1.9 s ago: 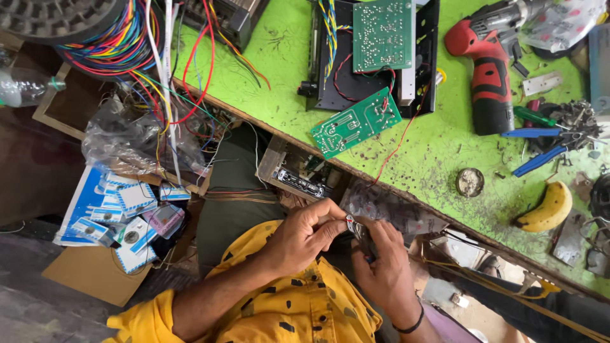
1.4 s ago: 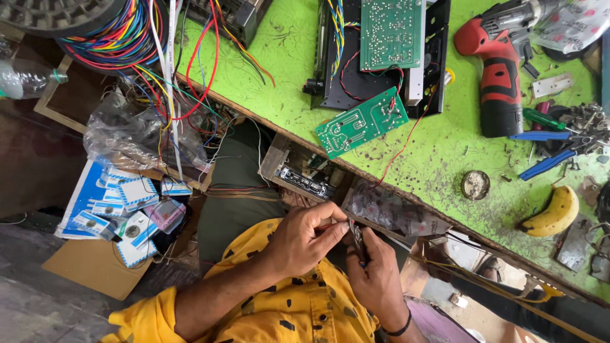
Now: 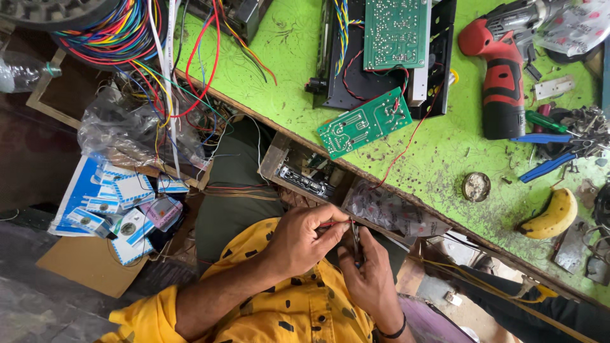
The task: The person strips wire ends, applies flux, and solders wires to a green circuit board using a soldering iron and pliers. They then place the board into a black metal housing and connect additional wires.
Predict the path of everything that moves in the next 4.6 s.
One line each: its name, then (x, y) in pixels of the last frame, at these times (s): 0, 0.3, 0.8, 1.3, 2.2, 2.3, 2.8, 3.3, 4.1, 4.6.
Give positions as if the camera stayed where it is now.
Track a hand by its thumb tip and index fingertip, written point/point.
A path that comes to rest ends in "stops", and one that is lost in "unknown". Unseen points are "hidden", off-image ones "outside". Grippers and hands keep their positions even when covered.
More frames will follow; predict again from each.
red and black wire stripper: (357, 246) (347, 250) (332, 242) (352, 241) (356, 233) (358, 233) (360, 242) (582, 187) outside outside
short red and black wire pair: (332, 225) (320, 230) (314, 215) (311, 200) (321, 209) (322, 210) (325, 215) (324, 205) (347, 188) (372, 210)
left hand: (346, 226)/(343, 222) (336, 230)/(331, 228) (322, 219)/(319, 224) (313, 205)/(313, 210) (337, 215)/(333, 216) (339, 216)/(335, 219) (344, 219)/(337, 222) (345, 215)/(346, 220) (356, 198)/(351, 203) (392, 213)/(382, 216)
right hand: (342, 249)/(350, 243) (342, 256)/(341, 255) (325, 262)/(319, 256) (347, 248)/(352, 230) (339, 246)/(347, 238) (342, 246)/(349, 235) (349, 256)/(347, 250) (552, 185)/(550, 194) (393, 223)/(382, 207) (399, 222)/(396, 221)

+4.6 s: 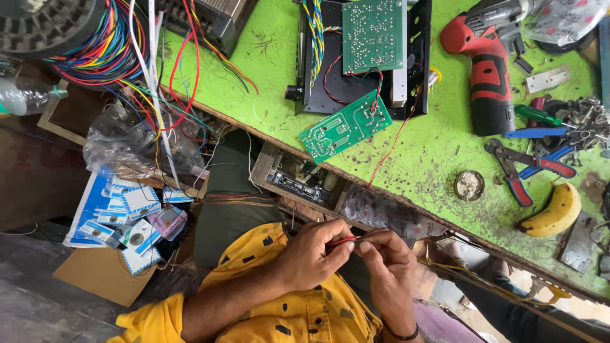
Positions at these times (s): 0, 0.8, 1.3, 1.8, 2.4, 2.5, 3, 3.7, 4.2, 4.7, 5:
short red and black wire pair: (343, 240) (323, 225) (314, 215) (318, 205) (314, 204) (315, 205) (311, 205) (312, 208) (313, 207) (299, 197) (300, 201)
small round flux tin: (468, 185) (468, 185) (493, 181) (358, 212) (349, 219) (348, 220) (347, 215) (347, 216) (347, 216) (335, 218) (327, 223)
left hand: (352, 245)/(347, 246) (328, 230)/(327, 229) (314, 223)/(311, 222) (319, 213)/(315, 217) (315, 215)/(307, 221) (315, 214)/(308, 222) (312, 213)/(309, 218) (314, 215)/(319, 220) (312, 214)/(321, 218) (298, 209)/(292, 221) (298, 213)/(287, 229)
right hand: (365, 246)/(363, 245) (442, 189)/(487, 178) (467, 185)/(508, 176) (333, 234)/(367, 199) (325, 238)/(350, 211) (323, 239)/(349, 212) (329, 232)/(349, 208) (325, 237)/(347, 203) (328, 232)/(343, 201) (309, 239)/(342, 199) (304, 245)/(332, 203)

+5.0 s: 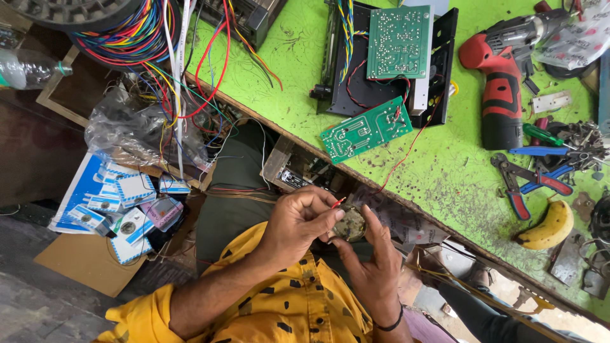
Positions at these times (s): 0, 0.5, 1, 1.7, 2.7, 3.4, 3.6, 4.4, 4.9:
short red and black wire pair: (338, 203) (331, 200) (325, 193) (303, 185) (281, 201) (286, 194) (276, 190) (284, 198) (285, 206)
small round flux tin: (349, 224) (343, 223) (409, 196) (425, 172) stops
narrow green circuit board: (366, 130) (366, 130) (366, 130) (366, 130) (357, 129) (351, 137) (354, 136) (360, 146) (358, 148)
left hand: (337, 213)/(326, 227) (331, 211)/(318, 224) (326, 205)/(319, 214) (306, 181)/(310, 173) (284, 171)/(288, 168) (301, 153)/(299, 158) (298, 134)/(296, 133) (307, 152)/(303, 156) (299, 161)/(293, 162)
right hand: (337, 241)/(366, 207) (334, 241)/(359, 206) (391, 205)/(436, 188) (426, 199)/(457, 179) (382, 140)/(392, 129) (377, 147)/(379, 153) (383, 146)/(382, 136) (395, 154)/(396, 148) (393, 160)/(395, 152)

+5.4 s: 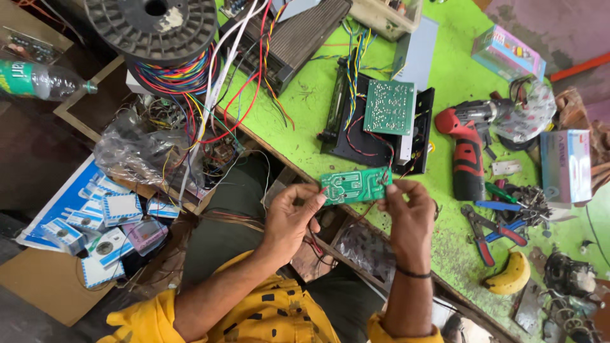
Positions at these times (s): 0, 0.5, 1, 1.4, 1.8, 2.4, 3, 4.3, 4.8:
short red and black wire pair: (312, 234) (319, 223) (325, 219) (321, 219) (321, 218) (304, 222) (296, 226) (301, 221) (284, 224)
narrow green circuit board: (356, 186) (362, 180) (361, 178) (362, 179) (364, 179) (342, 181) (334, 182) (336, 179) (318, 184)
small yellow solder spool: (431, 147) (431, 147) (431, 147) (431, 147) (431, 147) hidden hidden (386, 207) (373, 226)
left hand: (321, 199)/(318, 202) (335, 169)/(330, 172) (336, 171)/(334, 174) (333, 170)/(330, 172) (334, 168)/(328, 173) (314, 165)/(310, 172) (306, 168)/(302, 174) (308, 167)/(304, 171) (293, 173)/(288, 179)
right hand: (390, 185)/(391, 184) (384, 201)/(386, 199) (389, 203)/(391, 200) (388, 204)/(391, 202) (388, 207)/(392, 203) (421, 139)/(427, 142) (411, 160)/(416, 162) (377, 221)/(405, 203) (395, 249)/(415, 236)

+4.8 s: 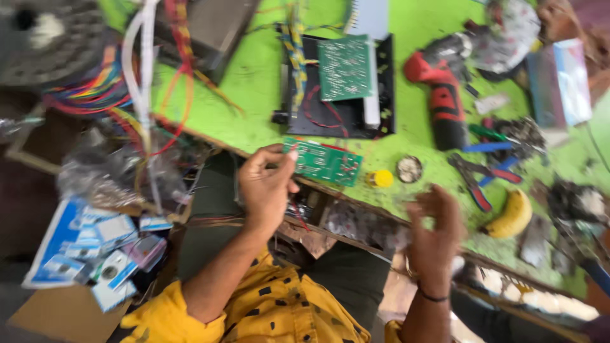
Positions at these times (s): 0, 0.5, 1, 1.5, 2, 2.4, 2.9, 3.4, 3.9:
short red and black wire pair: (296, 210) (303, 215) (283, 227) (294, 226) (299, 224) stops
narrow green circuit board: (322, 162) (325, 166) (304, 182) (316, 180) (322, 178) (322, 179) stops
blue-handled soldering iron: (591, 267) outside outside (458, 280) (464, 277) (465, 277) (466, 275) (469, 276) (465, 270)
left hand: (293, 156)/(290, 163) (294, 158)/(289, 166) (276, 175)/(271, 183) (287, 173)/(282, 180) (291, 173)/(287, 180) (292, 173)/(288, 180) stops
right hand: (414, 209)/(433, 191) outside outside (486, 288)/(480, 287) (492, 288)/(486, 284) (495, 289)/(492, 287) (496, 287)/(493, 286) (498, 288)/(495, 285) (494, 280)/(491, 279)

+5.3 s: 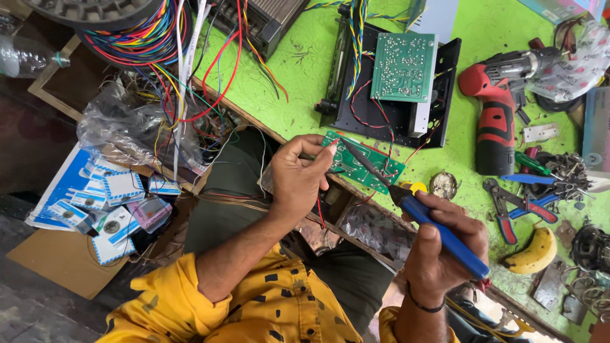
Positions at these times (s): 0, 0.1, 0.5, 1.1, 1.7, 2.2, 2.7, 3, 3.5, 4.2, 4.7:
short red and black wire pair: (319, 206) (318, 206) (318, 207) (317, 206) (314, 205) (313, 204) (313, 204) (314, 205) (312, 205) (307, 203) (299, 216)
narrow green circuit board: (363, 163) (362, 163) (360, 163) (359, 163) (356, 162) (355, 161) (354, 161) (354, 162) (353, 162) (348, 159) (346, 160)
blue-handled soldering iron: (412, 206) (410, 206) (405, 206) (404, 212) (400, 210) (394, 207) (414, 223) (423, 230) (494, 245) (473, 234) (413, 176)
left hand: (330, 150)/(327, 154) (330, 150)/(327, 155) (329, 150)/(326, 154) (329, 148)/(325, 154) (326, 147)/(322, 152) (325, 146)/(320, 153) (324, 146)/(319, 153) (325, 147)/(319, 153) (324, 147)/(319, 153) (326, 175)/(323, 168) (321, 171)/(310, 181)
right hand: (428, 224)/(440, 220) (425, 224)/(439, 216) (416, 220)/(427, 218) (415, 233)/(432, 226) (410, 230)/(427, 223) (404, 228)/(421, 219) (433, 254)/(445, 244) (444, 268)/(461, 252) (478, 296)/(500, 286) (434, 241)/(432, 243) (358, 188)/(370, 179)

